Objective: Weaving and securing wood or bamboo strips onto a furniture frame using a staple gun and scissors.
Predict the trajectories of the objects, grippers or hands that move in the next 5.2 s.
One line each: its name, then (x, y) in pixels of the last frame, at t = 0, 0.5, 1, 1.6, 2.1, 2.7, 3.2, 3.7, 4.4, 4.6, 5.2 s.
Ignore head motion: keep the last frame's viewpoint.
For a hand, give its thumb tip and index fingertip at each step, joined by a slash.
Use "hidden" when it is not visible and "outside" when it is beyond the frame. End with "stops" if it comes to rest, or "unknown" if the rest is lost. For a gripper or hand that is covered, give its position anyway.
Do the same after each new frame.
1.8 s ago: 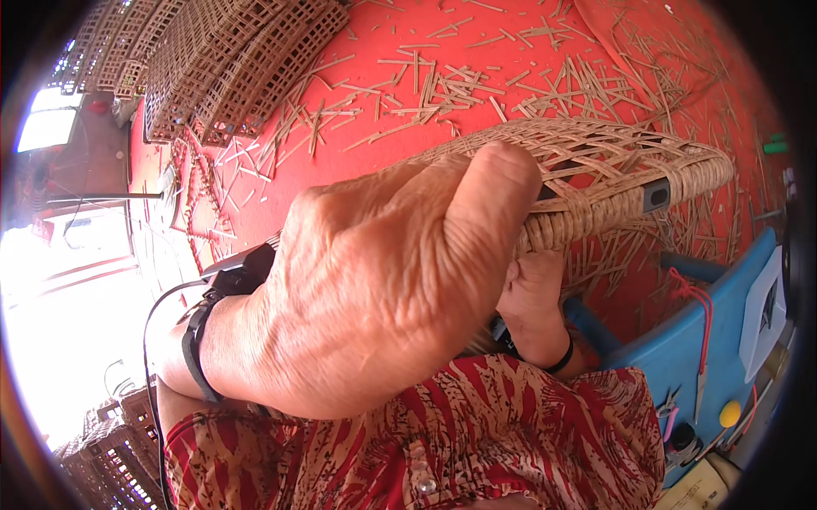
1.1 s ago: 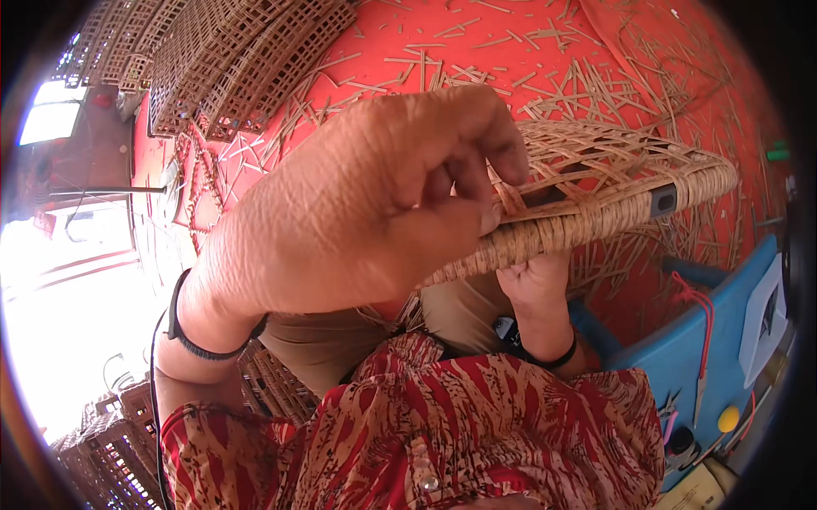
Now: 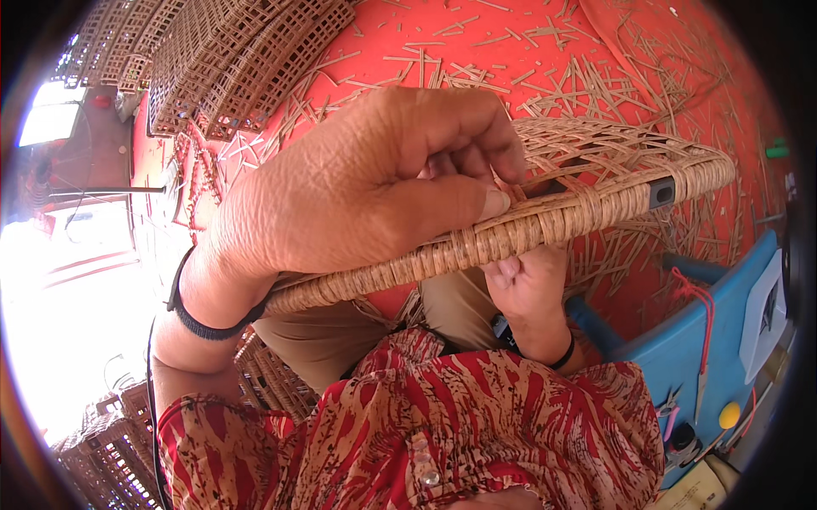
woven wicker furniture frame: (543, 172) (549, 163) (546, 161) (549, 165) (551, 161) (575, 160) (565, 158) (569, 158) (566, 165) (564, 166) (567, 176)
thin tan weaving strip: (506, 189) (511, 185) hidden hidden hidden hidden hidden hidden (522, 195) (520, 187) hidden
thin tan weaving strip: hidden (570, 230) (583, 228) (596, 225) (594, 222) hidden hidden hidden hidden hidden hidden
left hand: (484, 210)/(503, 186) (466, 199)/(490, 176) (469, 188)/(488, 158) (470, 184)/(484, 148) (469, 182)/(483, 153) (472, 196)/(493, 182) (466, 192)/(492, 175) (459, 201)/(491, 184) (456, 206)/(496, 167) (487, 218)/(510, 166) (521, 279)/(537, 228)
right hand: (504, 230)/(515, 199) (515, 219)/(499, 191) (512, 214)/(491, 209) (507, 219)/(506, 215) (520, 212)/(521, 230) (514, 222)/(526, 210) (510, 217)/(518, 190) (507, 217)/(508, 212) (511, 229)/(531, 195) (519, 229)/(540, 177) (559, 224)/(563, 214)

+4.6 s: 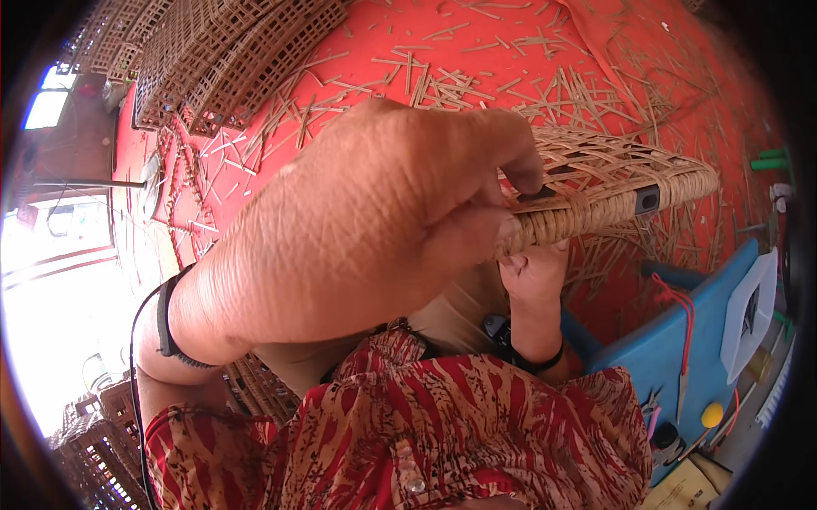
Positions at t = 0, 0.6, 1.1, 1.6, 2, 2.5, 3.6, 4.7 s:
woven wicker furniture frame: (551, 172) (552, 182) (556, 196) (535, 190) (531, 214) (528, 233) (526, 204) (519, 225)
thin tan weaving strip: (508, 191) hidden hidden hidden (528, 252) hidden (549, 249) hidden
left hand: (480, 218)/(503, 169) (511, 278)/(526, 230) (517, 273)/(524, 234) (514, 324)/(521, 272) (487, 310)/(478, 267) (495, 279)/(478, 266) (452, 277)/(471, 263) (477, 262)/(480, 238)
right hand: (504, 232)/(525, 183) (541, 229)/(545, 220) (552, 211)/(538, 192) (526, 264)/(532, 238) (527, 257)/(521, 236) (518, 275)/(529, 256) (530, 269)/(525, 224) (488, 250)/(471, 238)

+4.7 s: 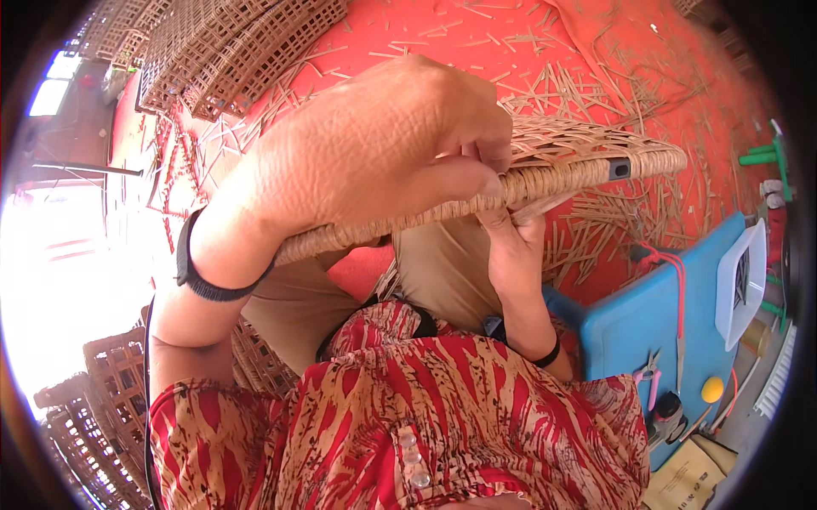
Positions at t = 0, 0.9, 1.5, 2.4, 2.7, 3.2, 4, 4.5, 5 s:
woven wicker furniture frame: (517, 159) (359, 172) (348, 106) (364, 55) (372, 56) (361, 86) (352, 191) (323, 229) (342, 220)
thin tan weaving strip: hidden (500, 172) (465, 45) outside outside outside (644, 156) (575, 235) (597, 225)
thin tan weaving strip: (541, 208) (570, 393) (354, 194) (289, 143) (298, 120) (320, 116) (321, 202) hidden hidden
left hand: (484, 174)/(485, 156) (492, 249)/(494, 226) (279, 113)/(268, 87) (253, 30)/(262, 27) (267, 32)/(274, 34) (275, 75)/(283, 80) (291, 239)/(290, 195) (299, 325)/(282, 264) (282, 275)/(295, 254)
right hand: (489, 192)/(472, 185) (520, 454)/(488, 410) (367, 226)/(335, 231) (312, 158)/(299, 131) (296, 144)/(288, 132) (314, 128)/(299, 130) (360, 218)/(347, 203) (390, 265)/(375, 248) (391, 278)/(369, 261)

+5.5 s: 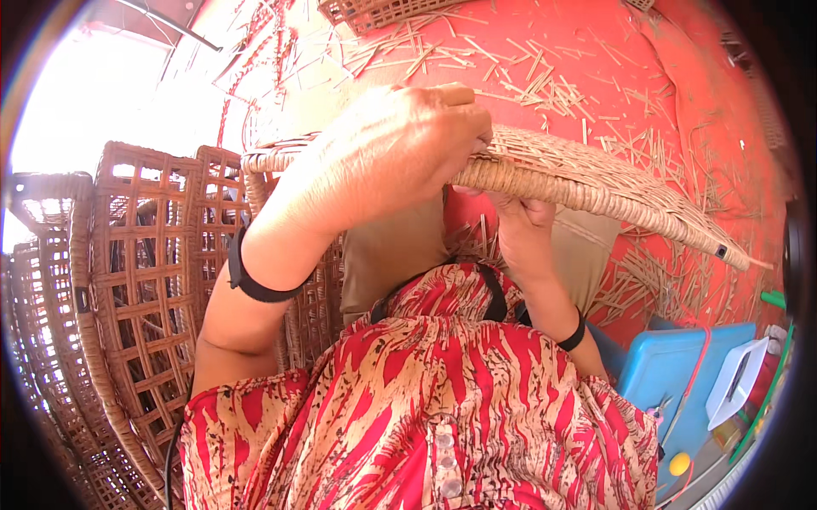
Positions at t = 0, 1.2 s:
woven wicker furniture frame: (511, 163) (530, 156)
left hand: (464, 149)/(458, 141) (491, 146)/(498, 137)
right hand: (491, 180)/(478, 163) (510, 176)/(493, 156)

